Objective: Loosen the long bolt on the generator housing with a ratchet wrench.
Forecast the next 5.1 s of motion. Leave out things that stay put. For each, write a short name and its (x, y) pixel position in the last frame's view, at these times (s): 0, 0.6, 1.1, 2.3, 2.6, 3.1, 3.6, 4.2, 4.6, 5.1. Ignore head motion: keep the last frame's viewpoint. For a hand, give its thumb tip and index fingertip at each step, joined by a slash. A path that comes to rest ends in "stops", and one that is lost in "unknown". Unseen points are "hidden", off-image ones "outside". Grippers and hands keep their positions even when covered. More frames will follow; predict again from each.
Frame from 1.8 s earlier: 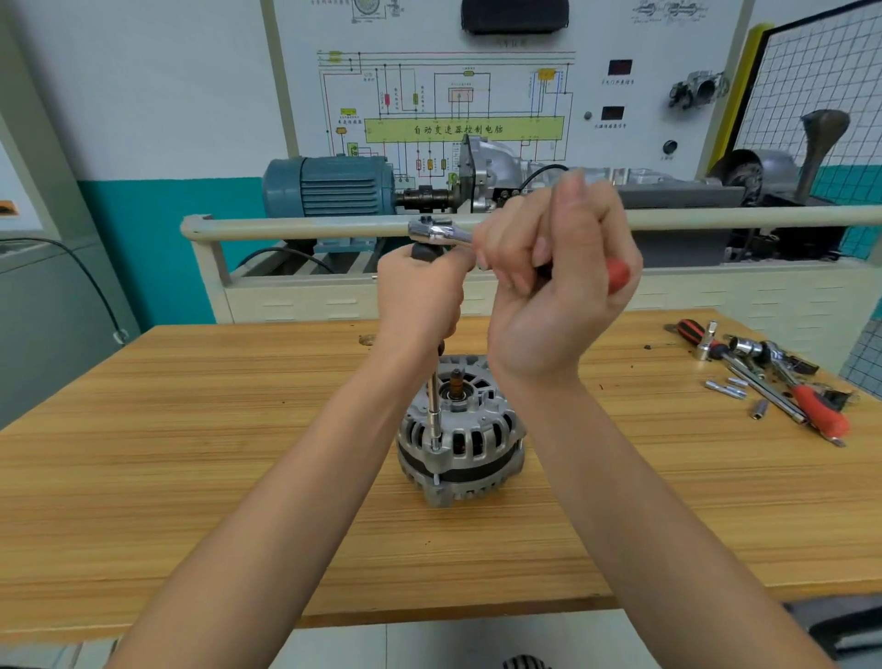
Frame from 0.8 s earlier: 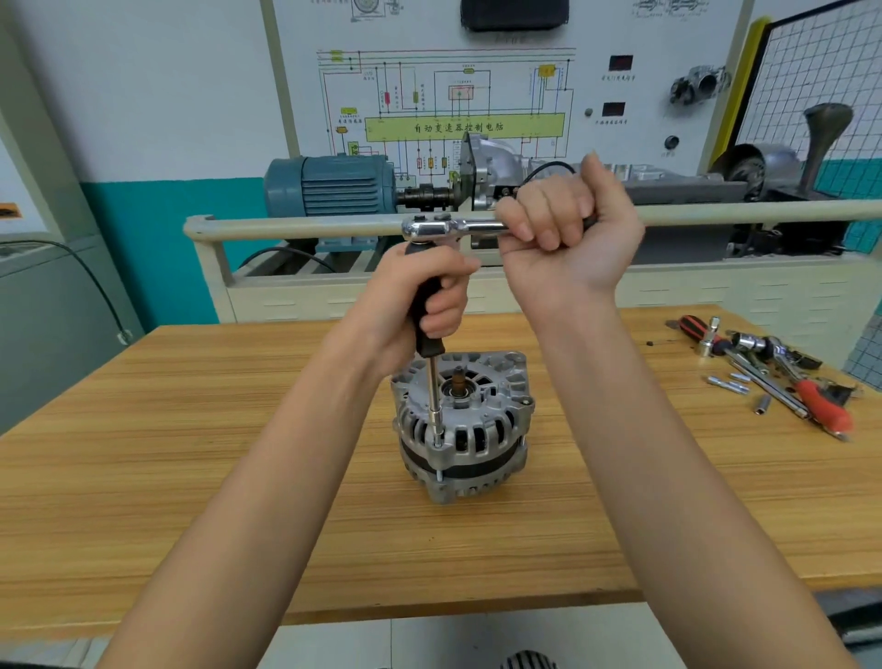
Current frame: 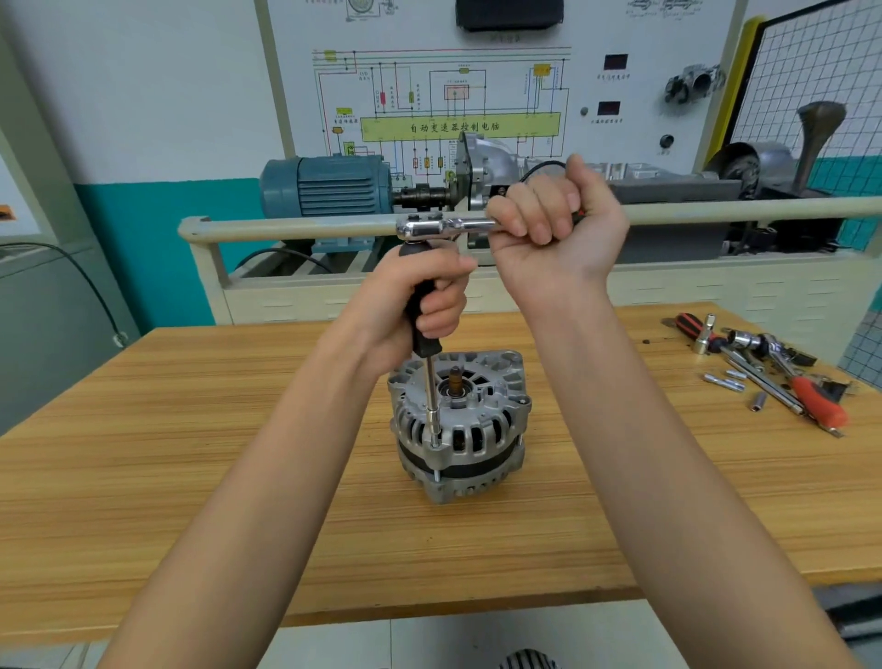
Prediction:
right hand: (561, 157)/(584, 210) (561, 155)/(569, 214) (570, 162)/(574, 224) (570, 156)/(586, 218) (573, 166)/(583, 226) (561, 149)/(581, 209) (550, 162)/(559, 203) (565, 158)/(572, 213) (562, 163)/(584, 219) (550, 167)/(559, 210)

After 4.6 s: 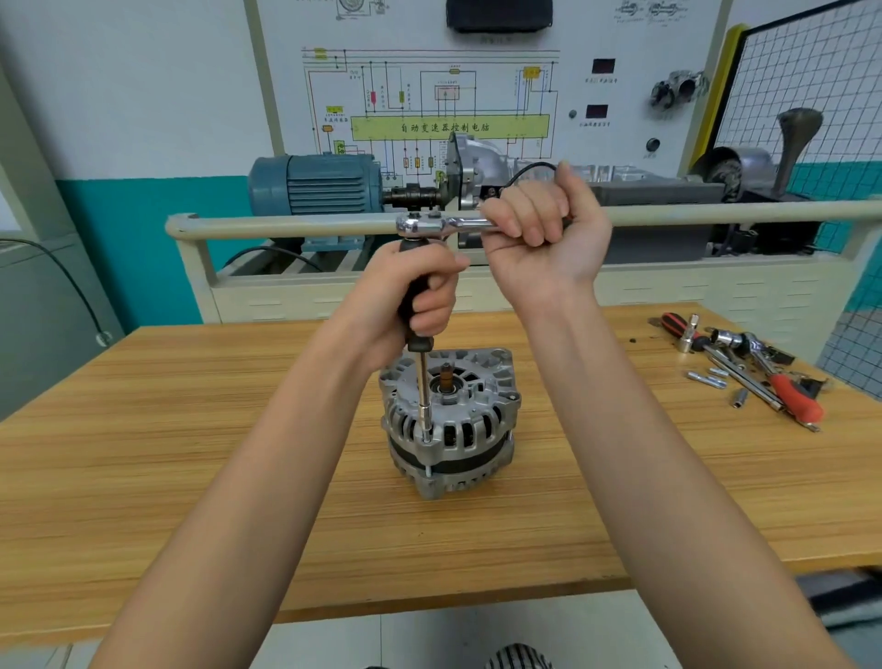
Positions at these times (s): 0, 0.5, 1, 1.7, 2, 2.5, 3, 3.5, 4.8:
left hand: (471, 266)/(429, 286) (450, 258)/(425, 268) (460, 260)/(420, 276) (471, 266)/(423, 284) (454, 263)/(429, 270) (478, 271)/(427, 290) (454, 267)/(425, 276) (459, 265)/(418, 283) (465, 265)/(424, 280)
right hand: (551, 164)/(572, 217) (540, 167)/(548, 208) (557, 165)/(569, 218) (562, 170)/(579, 223) (538, 174)/(547, 213) (562, 171)/(581, 223) (554, 153)/(561, 210) (555, 165)/(564, 224) (558, 155)/(567, 219)

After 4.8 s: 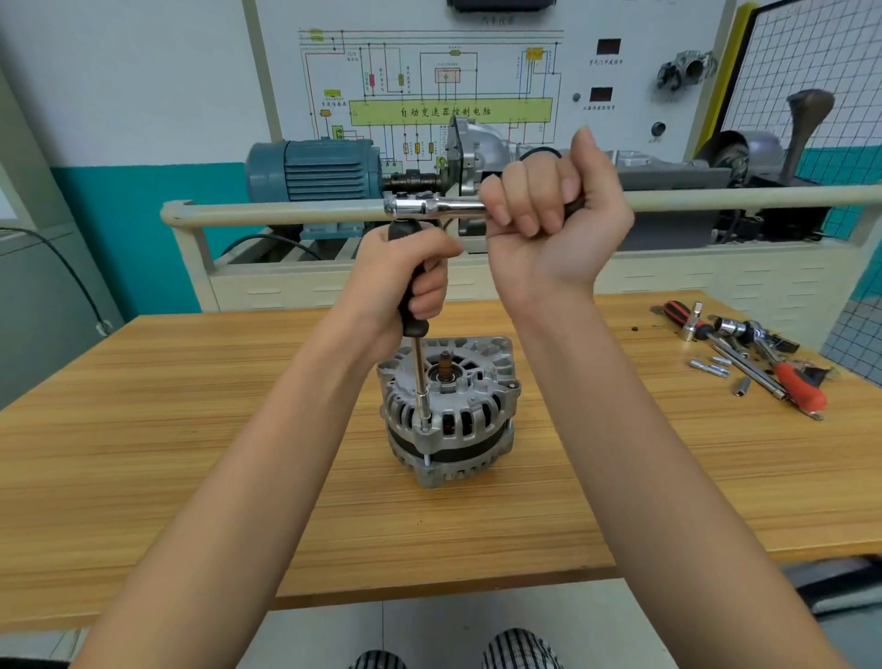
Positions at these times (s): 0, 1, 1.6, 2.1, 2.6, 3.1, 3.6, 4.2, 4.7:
right hand: (560, 134)/(568, 200) (557, 149)/(574, 201) (559, 125)/(565, 189) (561, 144)/(570, 205) (554, 139)/(571, 195) (559, 149)/(560, 192) (547, 150)/(565, 201) (554, 145)/(572, 197) (542, 158)/(545, 197)

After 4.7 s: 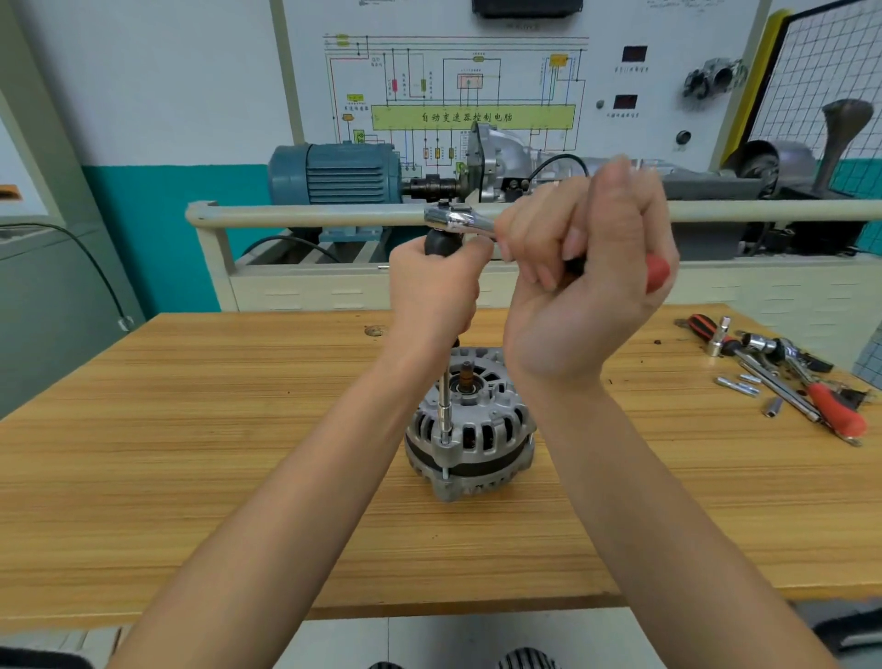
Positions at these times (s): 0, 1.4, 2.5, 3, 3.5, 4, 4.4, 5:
ratchet wrench with red handle and black socket extension: (455, 230) (449, 228) (452, 229) (456, 229) (448, 229) (446, 219) (361, 264) (408, 349)
long silver bolt: (445, 461) (445, 461) (445, 461) (445, 461) (445, 461) (445, 461) (445, 461) (441, 431)
left hand: (475, 257)/(450, 272) (488, 262)/(442, 275) (476, 257)/(450, 266) (498, 262)/(449, 278) (484, 262)/(448, 269) (489, 256)/(436, 279) (412, 283)/(380, 296) (448, 383)/(420, 373)
right hand: (589, 168)/(594, 211) (597, 150)/(606, 211) (557, 167)/(569, 212) (593, 158)/(615, 214) (596, 136)/(603, 214) (597, 133)/(594, 172) (429, 390)/(432, 384) (428, 412)/(429, 410)

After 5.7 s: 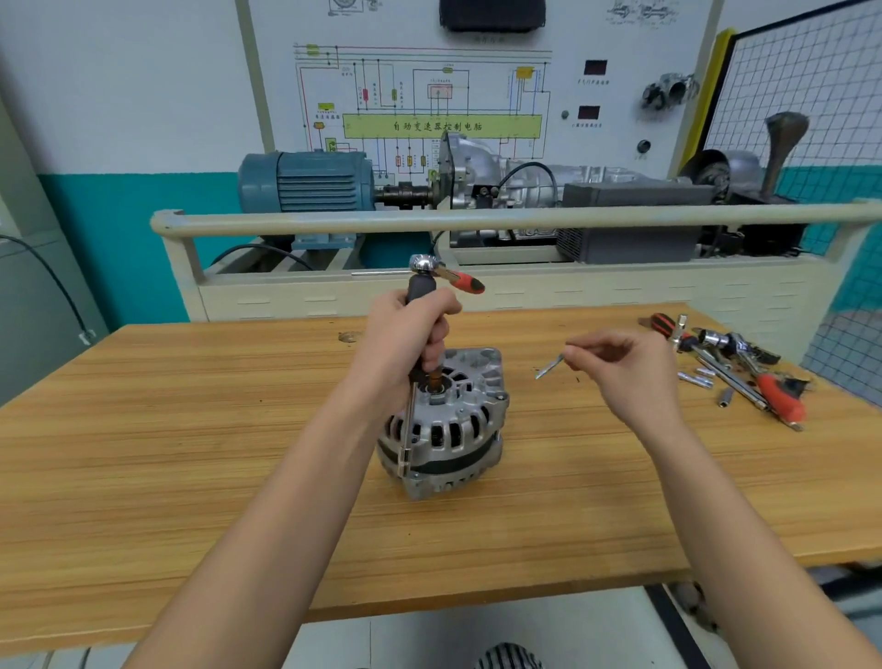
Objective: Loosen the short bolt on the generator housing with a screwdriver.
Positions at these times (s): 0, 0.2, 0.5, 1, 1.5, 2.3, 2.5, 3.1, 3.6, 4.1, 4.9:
ratchet wrench with red handle and black socket extension: (423, 286) (484, 286) (498, 299) (452, 263) (382, 258) (378, 248) (403, 254) (420, 255) (420, 253) (422, 254) (414, 256)
long silver bolt: (550, 367) (569, 404) (549, 423) hidden hidden hidden hidden hidden (540, 427) stops
left hand: (458, 305)/(437, 311) (515, 307)/(491, 313) (527, 318)/(507, 325) (485, 276)/(464, 289) (421, 268)/(400, 291) (423, 260)/(398, 287) (443, 268)/(415, 291) (453, 277)/(420, 301) (454, 279)/(413, 301) (461, 278)/(429, 300) (448, 284)/(423, 301)
right hand: (557, 349)/(563, 343) (574, 399)/(579, 395) (554, 445)/(553, 436) (525, 400)/(522, 383) (474, 355)/(454, 359) (450, 369)/(433, 358) (447, 375)/(433, 358) (440, 376)/(428, 356) (558, 150)/(557, 192) (553, 185)/(581, 252) (540, 198)/(554, 290)

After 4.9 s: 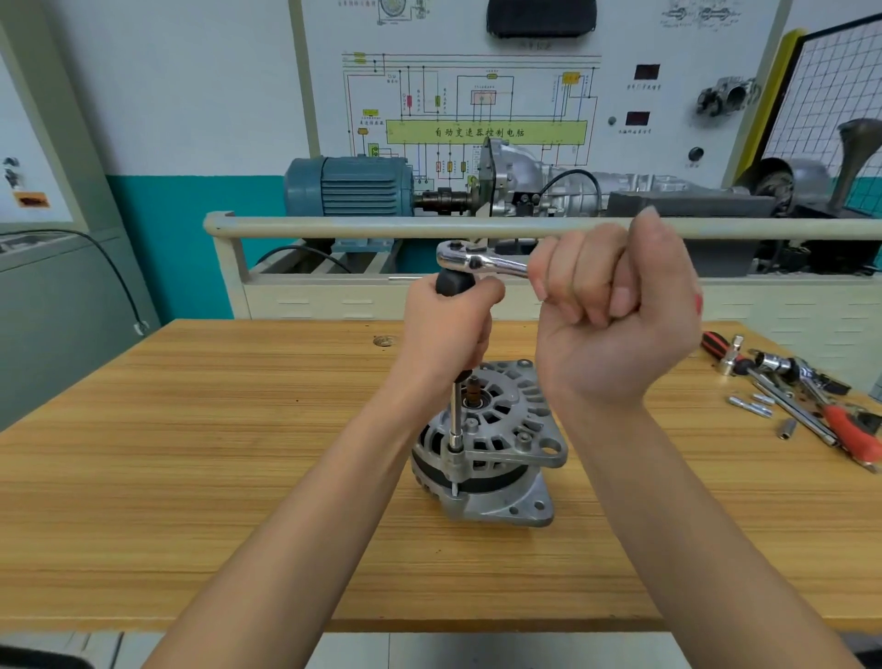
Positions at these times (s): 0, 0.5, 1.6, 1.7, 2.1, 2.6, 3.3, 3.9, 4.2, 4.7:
ratchet wrench with red handle and black socket extension: (466, 269) (465, 265) (465, 264) (460, 263) (456, 262) (471, 261) (465, 262) (458, 262) (485, 261) (457, 259)
left hand: (495, 296)/(471, 315) (512, 297)/(460, 317) (507, 292)/(457, 305) (498, 289)/(456, 303) (487, 290)/(463, 299) (511, 295)/(469, 306) (496, 291)/(464, 309) (507, 292)/(462, 311) (530, 295)/(473, 306) (486, 288)/(455, 302)
right hand: (609, 214)/(620, 313) (583, 193)/(610, 247) (599, 200)/(621, 254) (608, 197)/(625, 264) (597, 201)/(608, 292) (603, 204)/(619, 262) (622, 207)/(625, 279) (599, 192)/(616, 255) (594, 215)/(613, 265) (589, 194)/(613, 255)

